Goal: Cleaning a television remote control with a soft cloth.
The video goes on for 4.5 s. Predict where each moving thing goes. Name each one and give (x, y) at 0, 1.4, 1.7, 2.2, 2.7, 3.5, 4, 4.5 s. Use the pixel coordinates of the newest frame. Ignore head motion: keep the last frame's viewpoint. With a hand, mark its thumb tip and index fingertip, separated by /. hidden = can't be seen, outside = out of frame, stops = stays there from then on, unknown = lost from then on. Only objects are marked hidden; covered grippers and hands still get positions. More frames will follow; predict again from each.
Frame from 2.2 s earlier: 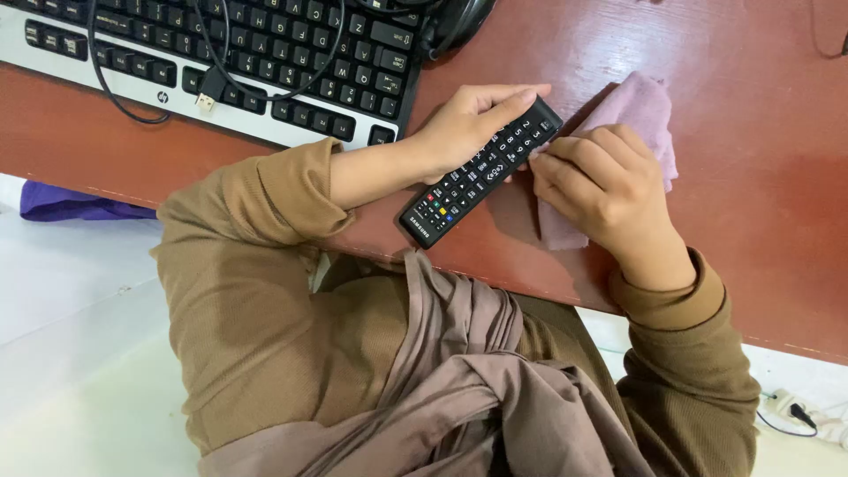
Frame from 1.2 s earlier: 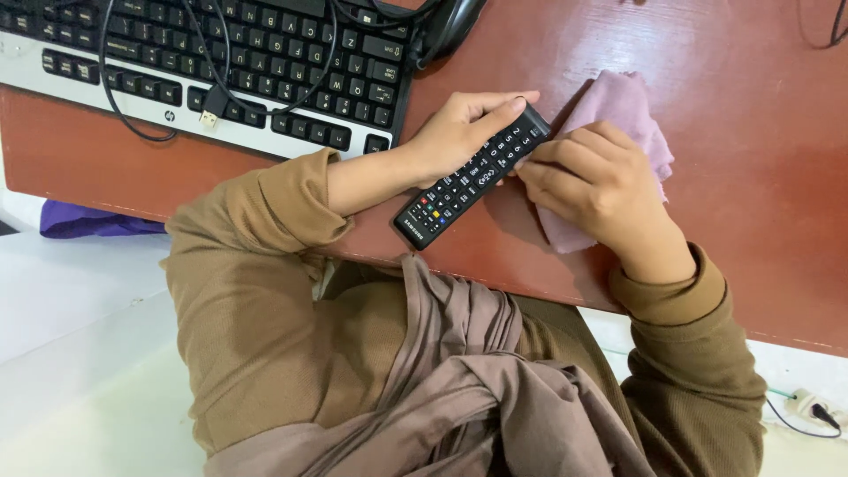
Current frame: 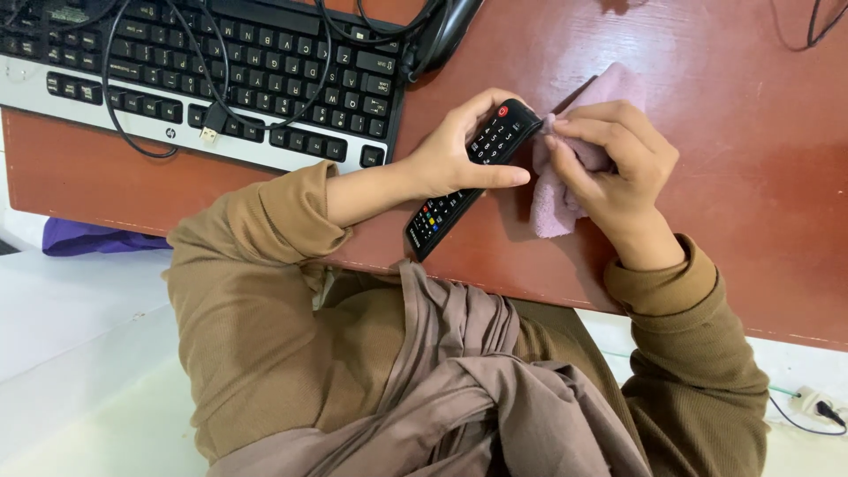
black Samsung remote control: (472, 179) (540, 115) (539, 111) (533, 111) (531, 99) (534, 91) stops
soft pink cloth: (586, 148) (629, 139) (648, 138) (612, 134) (643, 121) (635, 128) (615, 131) (626, 149)
left hand: (521, 183)/(528, 117) (545, 158)/(594, 118) (549, 147)/(594, 101) (551, 146)/(581, 90) (539, 138)/(590, 88) (549, 130)/(592, 83) (552, 143)/(594, 103) (549, 143)/(594, 105)
right hand: (550, 135)/(564, 123) (616, 129)/(633, 124) (614, 135)/(628, 134) (625, 113)/(630, 114) (592, 149)/(596, 155) (595, 148)/(590, 151) (616, 120)/(622, 127) (599, 147)/(609, 140)

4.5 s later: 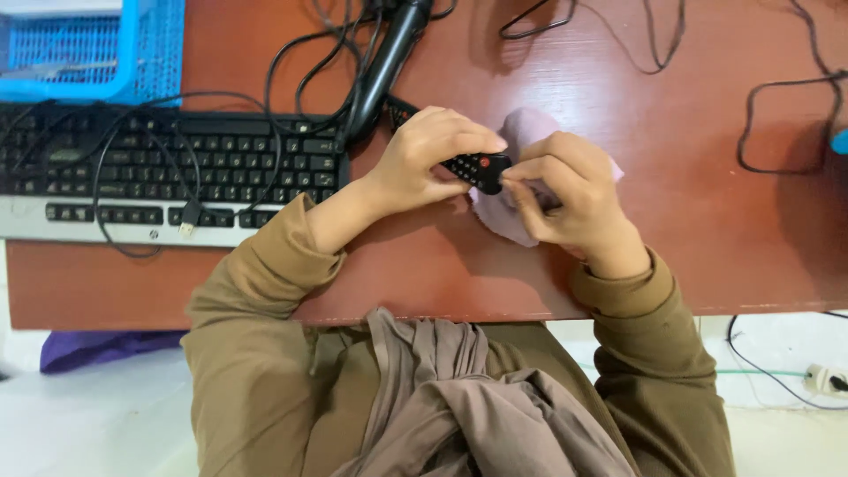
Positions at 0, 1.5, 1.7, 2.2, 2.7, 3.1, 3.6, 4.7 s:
black Samsung remote control: (453, 150) (487, 212) (491, 201) (440, 147) (445, 155) (458, 176) (455, 170) (451, 153)
soft pink cloth: (533, 178) (511, 255) (500, 238) (490, 225) (495, 195) (509, 157) (503, 148) (486, 180)
left hand: (476, 185)/(496, 148) (499, 239)/(519, 194) (503, 250)/(521, 170) (411, 99)/(421, 45) (455, 114)/(436, 71) (485, 144)/(471, 92) (461, 254)/(439, 146) (436, 236)/(423, 143)
right hand: (514, 180)/(515, 173) (518, 175)/(521, 166) (519, 165)/(523, 159) (470, 166)/(475, 151) (505, 186)/(510, 134) (513, 137)/(493, 107) (504, 121)/(496, 86) (481, 160)/(483, 123)

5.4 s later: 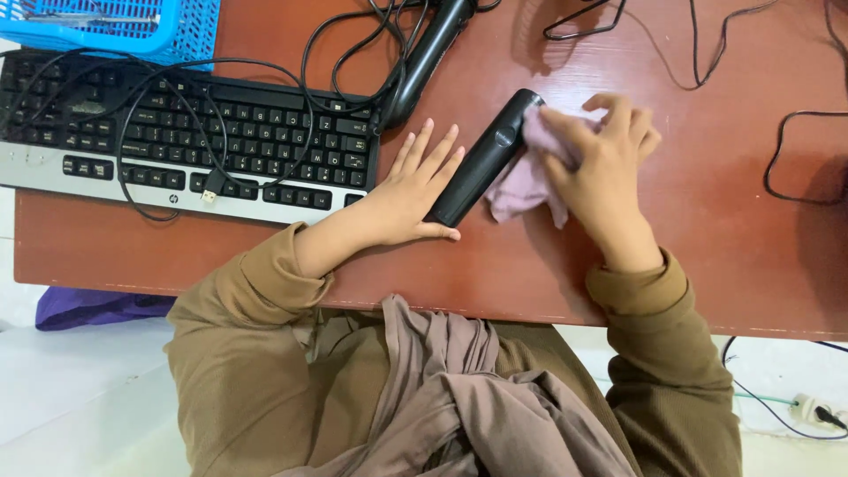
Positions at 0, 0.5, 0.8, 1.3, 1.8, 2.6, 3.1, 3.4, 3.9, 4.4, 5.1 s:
soft pink cloth: (537, 168) (538, 176) (515, 202) (526, 197) (556, 171) (522, 212) (521, 215) (573, 175) (549, 191) (514, 231) (505, 238)
left hand: (456, 244)/(459, 150) (459, 232)/(458, 148) (462, 238)/(467, 151) (461, 238)/(469, 160) (467, 234)/(469, 153) (461, 233)/(468, 154) (463, 236)/(468, 157) (467, 240)/(473, 158) (468, 239)/(475, 156) (453, 229)/(472, 157) (432, 204)/(460, 158)
right hand: (549, 155)/(544, 118) (509, 176)/(518, 117) (489, 220)/(465, 200) (484, 205)/(477, 177) (526, 151)/(517, 125) (470, 211)/(465, 175) (478, 221)/(448, 203) (551, 145)/(539, 115) (529, 168)/(508, 139) (472, 241)/(448, 222) (474, 245)/(441, 232)

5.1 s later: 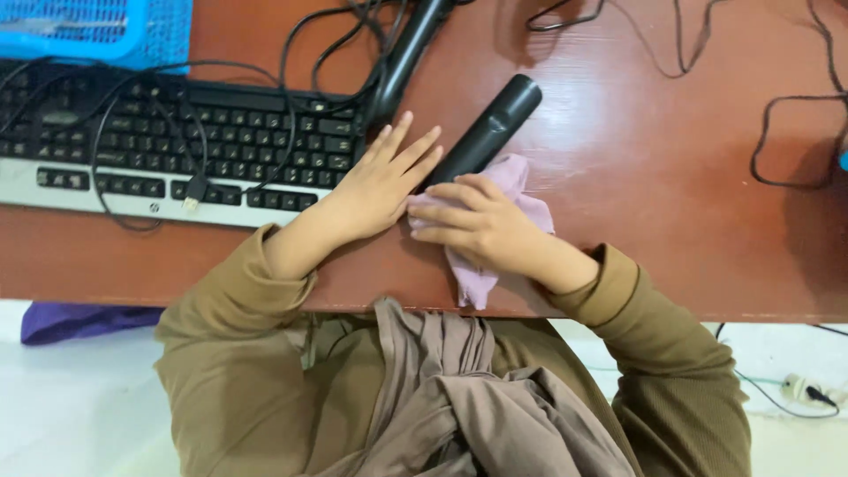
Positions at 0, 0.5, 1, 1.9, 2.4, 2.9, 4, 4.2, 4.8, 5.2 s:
soft pink cloth: (484, 225) (516, 182) (531, 166) (503, 205) (539, 150) (537, 161) (499, 204) (545, 145) (503, 182) (500, 195)
left hand: (410, 193)/(435, 145) (421, 207)/(437, 151) (424, 205)/(441, 150) (421, 206)/(439, 148) (424, 206)/(441, 150) (443, 226)/(438, 155) (442, 218)/(444, 154) (442, 217)/(444, 154) (438, 210)/(441, 151) (433, 210)/(439, 155)
right hand: (454, 233)/(418, 223) (494, 171)/(466, 153) (508, 142)/(494, 118) (478, 182)/(444, 165) (535, 118)/(519, 99) (515, 142)/(497, 117) (485, 167)/(468, 152) (551, 103)/(545, 82) (490, 150)/(477, 132) (491, 154)/(472, 140)

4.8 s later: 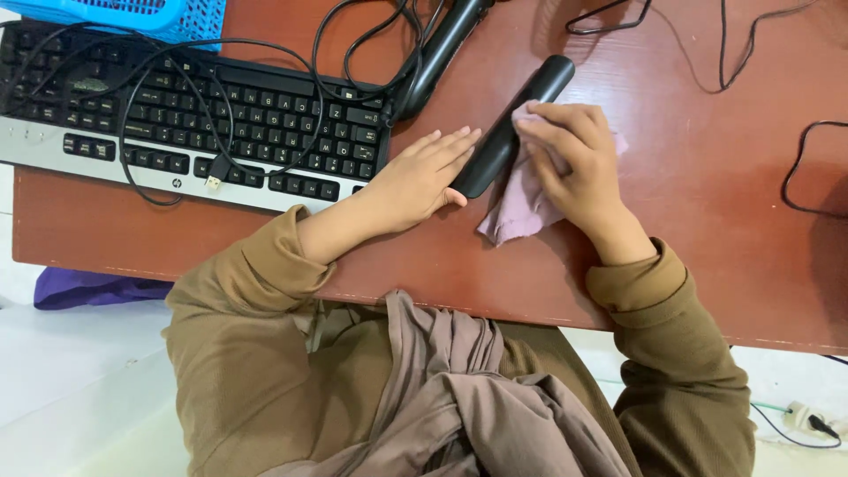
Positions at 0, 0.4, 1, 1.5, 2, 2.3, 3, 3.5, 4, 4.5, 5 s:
black Samsung remote control: (511, 127) (516, 135) (516, 126) (514, 137) (519, 126) (517, 128) (513, 116) stops
soft pink cloth: (537, 183) (531, 195) (537, 190) (573, 166) (581, 159) (569, 169) (546, 178) (552, 173) stops
left hand: (464, 205)/(472, 145) (458, 204)/(470, 149) (464, 200)/(474, 145) (467, 213)/(472, 147) (458, 194)/(493, 160) (457, 177)/(479, 143) (454, 165)/(474, 129) stops
right hand: (526, 148)/(516, 129) (526, 152)/(509, 137) (522, 156)/(514, 137) (574, 121)/(569, 101) (587, 116)/(584, 95) (577, 126)/(575, 98) (547, 141)/(543, 116) (556, 131)/(548, 111) (571, 122)/(565, 101) (565, 122)/(558, 103) (557, 123)/(555, 104)

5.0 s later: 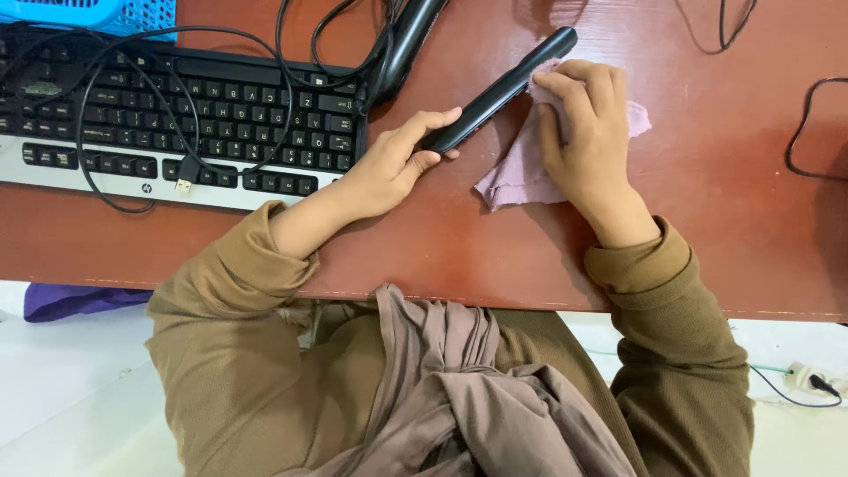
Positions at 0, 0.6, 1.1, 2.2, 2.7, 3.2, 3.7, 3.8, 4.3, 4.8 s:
black Samsung remote control: (500, 91) (499, 91) (498, 94) (512, 129) (504, 131) stops
soft pink cloth: (543, 148) (511, 194) (551, 155) (520, 204) (564, 153) (543, 162) (496, 229) (508, 216) (536, 164) (557, 158)
left hand: (439, 153)/(460, 112) (443, 160)/(459, 116) (436, 161)/(460, 122) (449, 202)/(468, 166) (450, 209)/(456, 167) (453, 208)/(452, 154) (434, 205)/(461, 145) (442, 207)/(460, 145) stops
right hand: (546, 102)/(543, 81) (484, 171)/(471, 145) (541, 123)/(527, 100) (496, 166)/(475, 154) (559, 115)/(557, 83) (529, 134)/(511, 101) (458, 221)/(430, 198) (469, 207)/(442, 181) (527, 130)/(516, 98) (546, 115)/(535, 93)

